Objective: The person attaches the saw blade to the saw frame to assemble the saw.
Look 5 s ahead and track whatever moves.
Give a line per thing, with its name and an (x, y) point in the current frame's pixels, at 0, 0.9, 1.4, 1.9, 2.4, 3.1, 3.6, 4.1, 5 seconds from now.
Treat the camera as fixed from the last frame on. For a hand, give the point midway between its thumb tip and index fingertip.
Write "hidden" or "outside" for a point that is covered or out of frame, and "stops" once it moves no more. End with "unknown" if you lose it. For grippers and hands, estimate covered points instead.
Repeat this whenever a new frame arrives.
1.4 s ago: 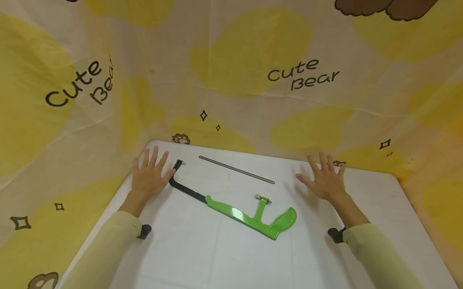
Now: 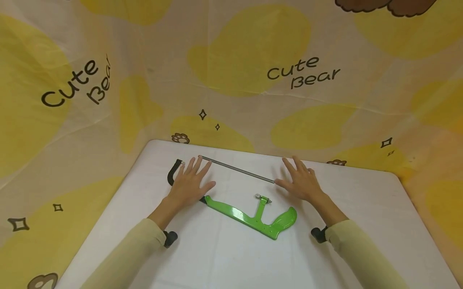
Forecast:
left hand: (209, 173) (231, 185) (240, 191) (248, 197) (254, 201) (259, 204) (258, 206) (259, 210) (259, 212)
right hand: (277, 170) (269, 175) (265, 178) stops

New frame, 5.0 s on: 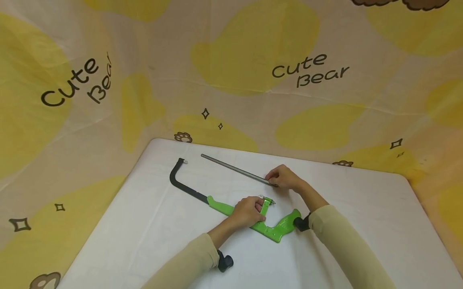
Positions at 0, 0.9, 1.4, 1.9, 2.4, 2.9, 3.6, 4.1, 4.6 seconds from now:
thin metal saw blade: (239, 170) (240, 172) (238, 173) (230, 172) (222, 175) stops
right hand: (266, 181) (265, 185) (262, 185) (257, 185) (250, 186) (250, 188) stops

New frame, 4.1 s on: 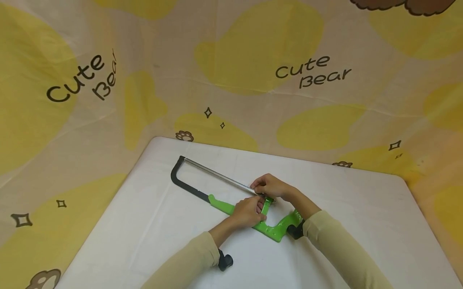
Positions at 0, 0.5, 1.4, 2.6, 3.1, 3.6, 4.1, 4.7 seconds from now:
right hand: (251, 191) (251, 191) (259, 189) (274, 205) stops

